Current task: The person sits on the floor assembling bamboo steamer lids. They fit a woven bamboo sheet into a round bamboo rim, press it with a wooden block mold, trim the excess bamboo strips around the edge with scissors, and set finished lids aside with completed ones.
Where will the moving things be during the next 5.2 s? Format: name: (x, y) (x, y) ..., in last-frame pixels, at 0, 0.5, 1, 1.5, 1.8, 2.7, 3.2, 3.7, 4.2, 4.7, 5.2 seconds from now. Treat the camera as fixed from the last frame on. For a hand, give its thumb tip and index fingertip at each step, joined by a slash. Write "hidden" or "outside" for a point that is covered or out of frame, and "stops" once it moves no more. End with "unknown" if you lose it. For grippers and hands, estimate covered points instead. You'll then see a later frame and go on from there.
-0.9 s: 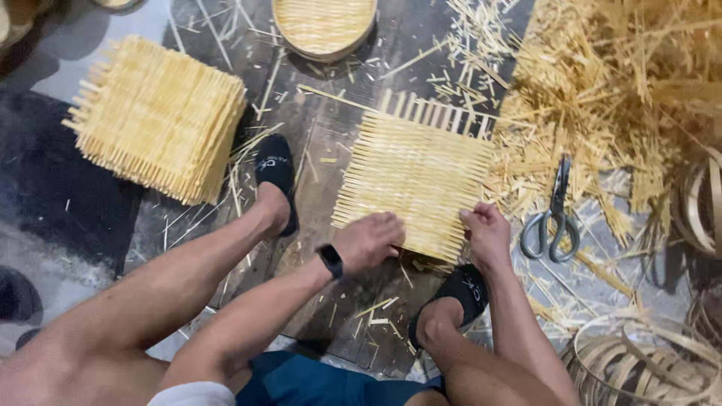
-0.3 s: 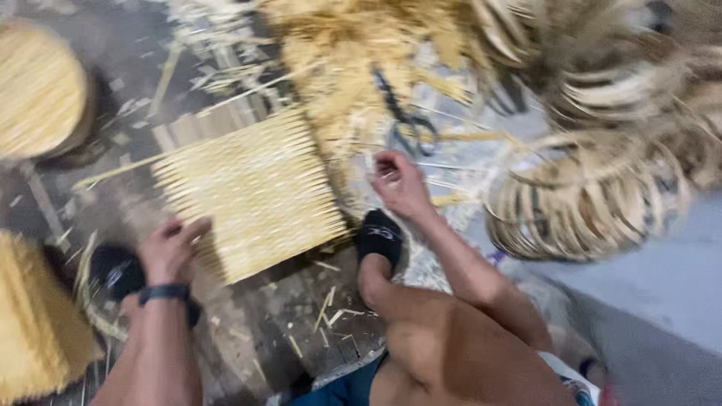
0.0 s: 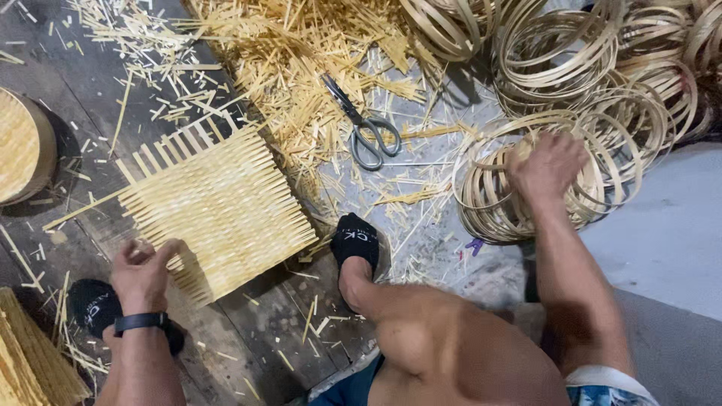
woven bamboo sheet: (217, 214) (217, 214) (217, 214) (217, 214) (217, 214) (217, 214) (217, 214) (217, 214) (194, 189) (207, 189) (201, 198)
thin round bamboo rim: hidden (347, 156) (284, 274) (169, 149) (234, 205) (229, 189) (232, 187) (240, 189) (237, 198) (241, 194) (235, 198)
left hand: (170, 243)/(138, 242) (234, 173)/(267, 164) (157, 181)/(209, 241) (44, 194)/(85, 188) (109, 175)/(126, 208) (174, 211)/(168, 209) (182, 213)/(172, 212) (192, 212)/(184, 213) (199, 160)/(188, 149) (201, 149)/(204, 147) (199, 148)/(203, 146)
right hand: (511, 154)/(533, 139) (415, 92)/(426, 90) (213, 239)/(211, 224) (254, 56)/(236, 89) (243, 111)/(249, 139) (274, 157)/(277, 148) (278, 158)/(282, 152) (285, 160)/(290, 156) (246, 252)/(218, 206) (246, 241)/(221, 224) (215, 160)/(207, 149)

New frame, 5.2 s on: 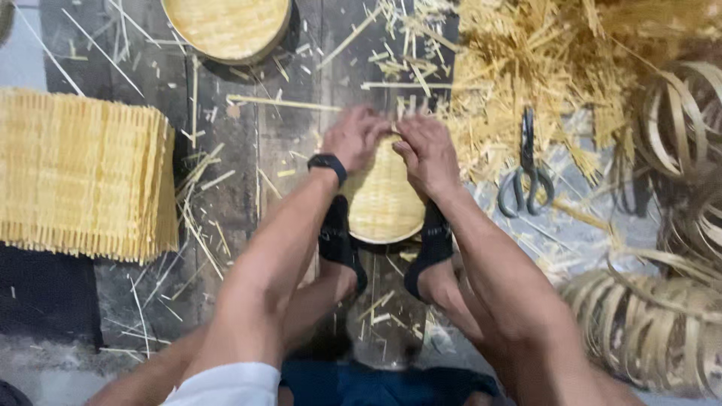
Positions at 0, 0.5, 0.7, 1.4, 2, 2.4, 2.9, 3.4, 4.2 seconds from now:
thin round bamboo rim: (386, 186) (384, 187) (383, 190) (384, 188) (380, 187) (375, 181) (384, 182) (392, 168) (372, 178)
left hand: (384, 125)/(384, 123) (389, 116)/(376, 133) (387, 123)/(372, 138) (387, 116)/(375, 122) (335, 143)/(331, 159) (333, 132)/(331, 143) (358, 114)/(351, 135) (388, 139)/(366, 131) (403, 183)/(376, 152)
right hand: (396, 148)/(396, 134) (413, 137)/(418, 145) (415, 140)/(419, 159) (403, 119)/(407, 137) (338, 128)/(358, 124) (340, 126)/(357, 122) (414, 117)/(412, 141) (564, 129)/(577, 128) (502, 194)/(522, 181)

